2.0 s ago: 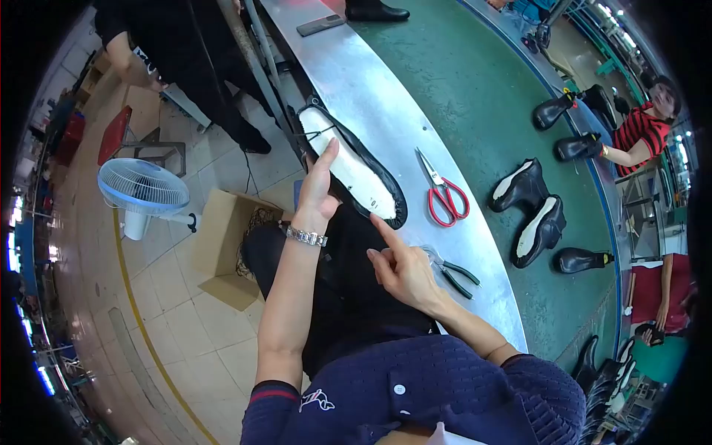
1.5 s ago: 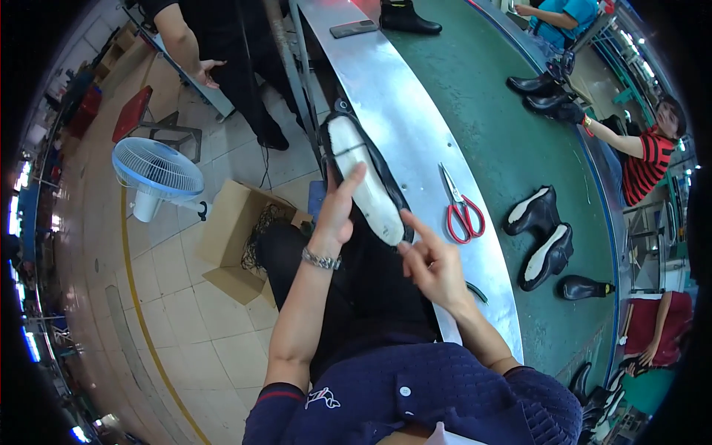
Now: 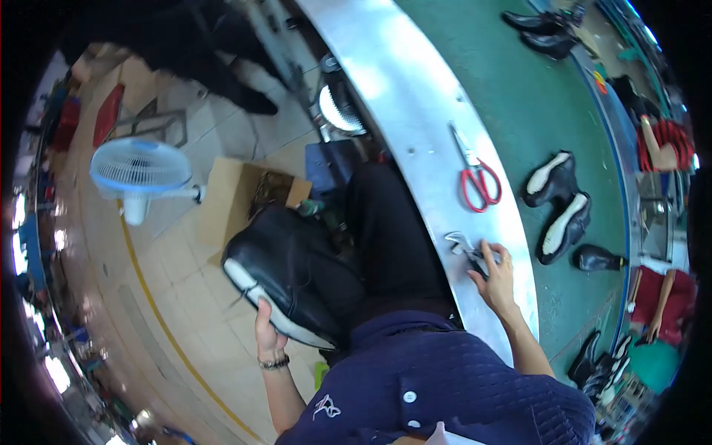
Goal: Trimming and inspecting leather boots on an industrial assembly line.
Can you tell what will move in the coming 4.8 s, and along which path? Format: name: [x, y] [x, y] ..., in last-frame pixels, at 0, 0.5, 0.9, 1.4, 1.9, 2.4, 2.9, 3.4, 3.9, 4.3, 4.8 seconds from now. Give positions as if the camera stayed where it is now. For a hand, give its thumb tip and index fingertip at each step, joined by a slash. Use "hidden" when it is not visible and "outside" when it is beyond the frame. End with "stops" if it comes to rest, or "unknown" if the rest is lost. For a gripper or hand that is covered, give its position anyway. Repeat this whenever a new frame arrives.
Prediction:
black zip ankle boot with white insole: [284, 278] [330, 252] [328, 256] [327, 255] [332, 252] [326, 255] [330, 248] [353, 165] [364, 180] [312, 205] [312, 251]
green-handled lasting pliers: [471, 254] [424, 244] [324, 226] [330, 217] [268, 167] [272, 191] [277, 197] [412, 180] [426, 175] [431, 154] [426, 158]
thin black tie string: [245, 293] [302, 225] [308, 228] [301, 229] [308, 226] [300, 225] [295, 216] [298, 230] [301, 243] [303, 254] [286, 222]
left hand: [256, 299]/[276, 281] [305, 237]/[311, 226] [294, 215]/[281, 194] [284, 217]/[282, 199] [288, 221]/[291, 200] [282, 224]/[280, 207] [321, 248]/[315, 226] [364, 246]/[318, 163] [368, 232]/[339, 159] [327, 275]/[317, 237] [300, 249]/[301, 233]
right hand: [473, 274]/[485, 242] [426, 280]/[419, 239] [333, 246]/[333, 207] [343, 243]/[329, 198] [304, 204]/[266, 146] [318, 218]/[275, 168] [312, 212]/[271, 173] [389, 251]/[384, 175] [402, 237]/[394, 181] [426, 179]/[426, 148] [479, 180]/[489, 167]

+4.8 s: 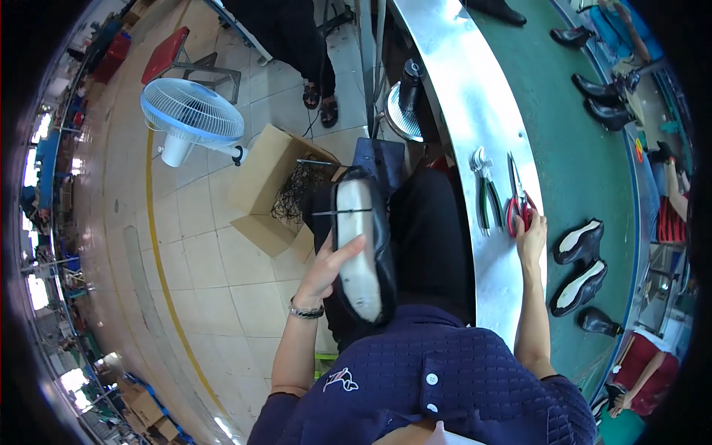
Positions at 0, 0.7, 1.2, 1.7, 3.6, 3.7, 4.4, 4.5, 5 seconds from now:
black zip ankle boot with white insole: [362, 245] [383, 236] [379, 232] [382, 237] [386, 229] [386, 227] [420, 175] [420, 164] [422, 158]
green-handled lasting pliers: [485, 187] [485, 187] [485, 187] [485, 187] [487, 174] [486, 173] [515, 192] [514, 201] [504, 219]
red-handled scissors: [518, 200] [409, 280] [402, 269] [449, 235] [522, 184] stops
thin black tie string: [348, 211] [370, 200] [364, 200] [210, 199] hidden hidden hidden hidden hidden
left hand: [359, 241]/[356, 225] [355, 201]/[350, 194] [356, 205]/[352, 203] [237, 205]/[229, 198] [376, 135]/[390, 166] [375, 135]/[388, 166] [391, 171]/[383, 160] [397, 167]/[395, 151] [421, 125]/[417, 125]
right hand: [520, 218]/[531, 210] [448, 296]/[414, 301] [406, 264]/[409, 298] [440, 244]/[435, 250] [482, 193]/[496, 172] [482, 193]/[495, 172] [505, 190]/[503, 189] [504, 198]/[504, 194] [500, 214]/[494, 212]

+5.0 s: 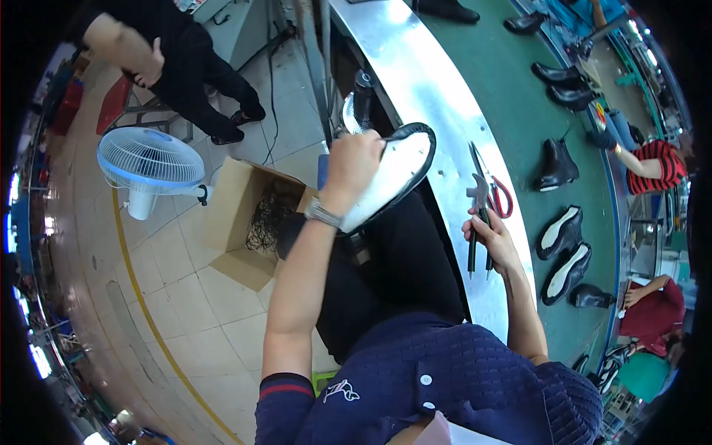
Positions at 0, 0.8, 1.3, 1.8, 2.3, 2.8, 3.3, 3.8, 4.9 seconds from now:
black zip ankle boot with white insole: [387, 178] [387, 196] [387, 191] [384, 189] [377, 192] [387, 187] [384, 188] [379, 188] [355, 255]
green-handled lasting pliers: [478, 217] [426, 185] [424, 160] [444, 136] [418, 153] [417, 207] [405, 155] [394, 167] [420, 245]
left hand: [381, 144]/[377, 143] [405, 214]/[386, 161] [406, 207]/[395, 173] [404, 205]/[394, 172] [405, 203]/[390, 171] [374, 190]/[362, 160] [373, 210]/[369, 179] [375, 211]/[373, 188] [363, 276]/[315, 248]
right hand: [474, 215]/[468, 213] [438, 211]/[424, 171] [438, 179]/[429, 141] [436, 172]/[431, 136] [428, 184]/[419, 138] [415, 220]/[400, 199] [416, 200]/[400, 157] [404, 200]/[391, 152] [419, 261]/[408, 228]

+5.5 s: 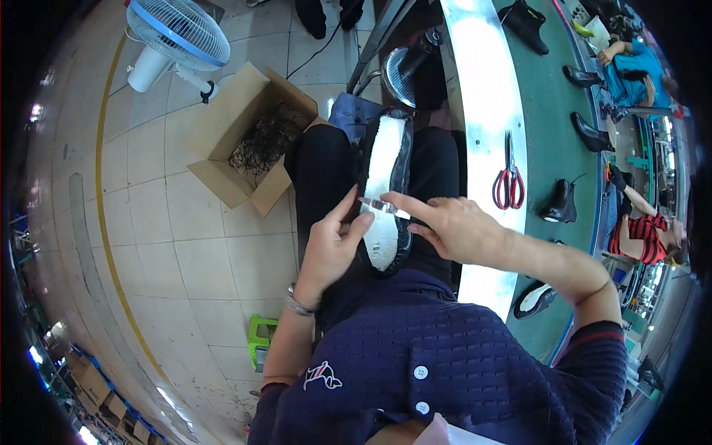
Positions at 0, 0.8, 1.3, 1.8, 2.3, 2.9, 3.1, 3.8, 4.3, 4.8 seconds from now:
black zip ankle boot with white insole: [386, 191] [376, 198] [371, 195] [380, 186] [379, 187] [376, 181] [373, 183] [373, 189] [373, 203] [409, 216]
green-handled lasting pliers: [392, 209] [381, 137] [386, 161] [396, 232] [379, 207] [366, 197] [348, 209] [385, 169] [471, 179] [464, 257]
left hand: [361, 212]/[357, 189] [378, 185]/[361, 150] [374, 200]/[362, 153] [335, 191]/[358, 172] [369, 218]/[356, 174] [346, 212]/[359, 190] [354, 224]/[343, 187] [352, 211]/[348, 184] [387, 209]/[365, 169] [402, 271]/[379, 175]
right hand: [416, 232]/[389, 196] [407, 163]/[374, 117] [405, 190]/[381, 139] [431, 238]/[364, 226] [403, 235]/[357, 192] [396, 223]/[354, 175] [398, 230]/[348, 187] [398, 196]/[383, 149] [487, 179]/[465, 173] [462, 256]/[450, 262]

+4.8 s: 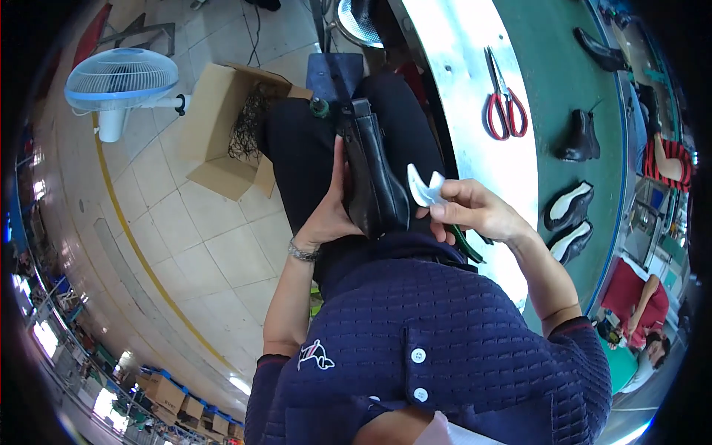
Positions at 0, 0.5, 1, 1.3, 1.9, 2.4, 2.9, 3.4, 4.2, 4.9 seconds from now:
black zip ankle boot with white insole: [373, 172] [387, 202] [380, 201] [365, 190] [305, 184] [311, 182] [554, 124] [586, 126] stops
green-handled lasting pliers: [443, 209] [438, 237] [430, 231] [415, 214] [476, 89] [491, 111] stops
left hand: [381, 232]/[333, 137] [387, 177]/[374, 153] [380, 164]/[374, 161] [351, 154]/[356, 148] [209, 173]/[236, 143] [206, 135]/[285, 90] [298, 161]/[309, 154] [298, 155]/[305, 150] [298, 147]/[307, 145] [302, 144]/[311, 142]
right hand: [432, 211]/[425, 218] [421, 224]/[432, 255] [407, 225]/[447, 251] [398, 211]/[432, 226] [463, 107]/[457, 86] [418, 236]/[400, 190] [541, 173]/[570, 158] [489, 103]/[490, 93] [443, 104]/[450, 90] [446, 101]/[453, 87]

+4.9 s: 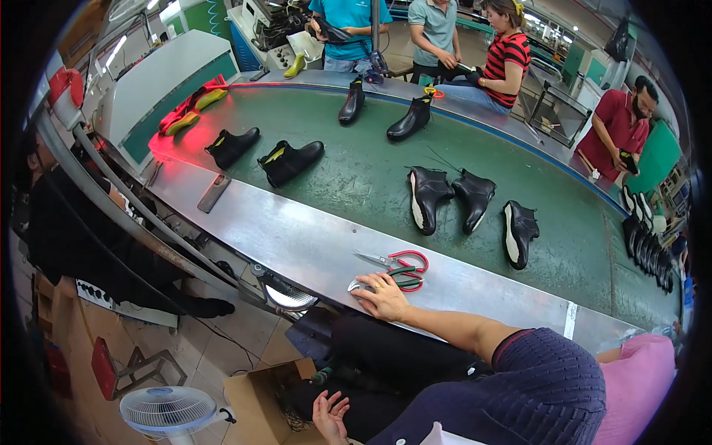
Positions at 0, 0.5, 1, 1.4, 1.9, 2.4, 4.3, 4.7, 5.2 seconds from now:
black ankle boot with yellow lining: [289, 161] [289, 161] [289, 161] [289, 161] [289, 161] [289, 161] [289, 161] [301, 167] [283, 193]
left hand: [318, 400]/[323, 394] [318, 401]/[321, 393] [312, 402]/[315, 396] [311, 402]/[315, 396] [314, 401]/[317, 393] [310, 401]/[314, 395] [312, 401]/[319, 395] [311, 397]/[318, 392] [292, 302]/[257, 279]

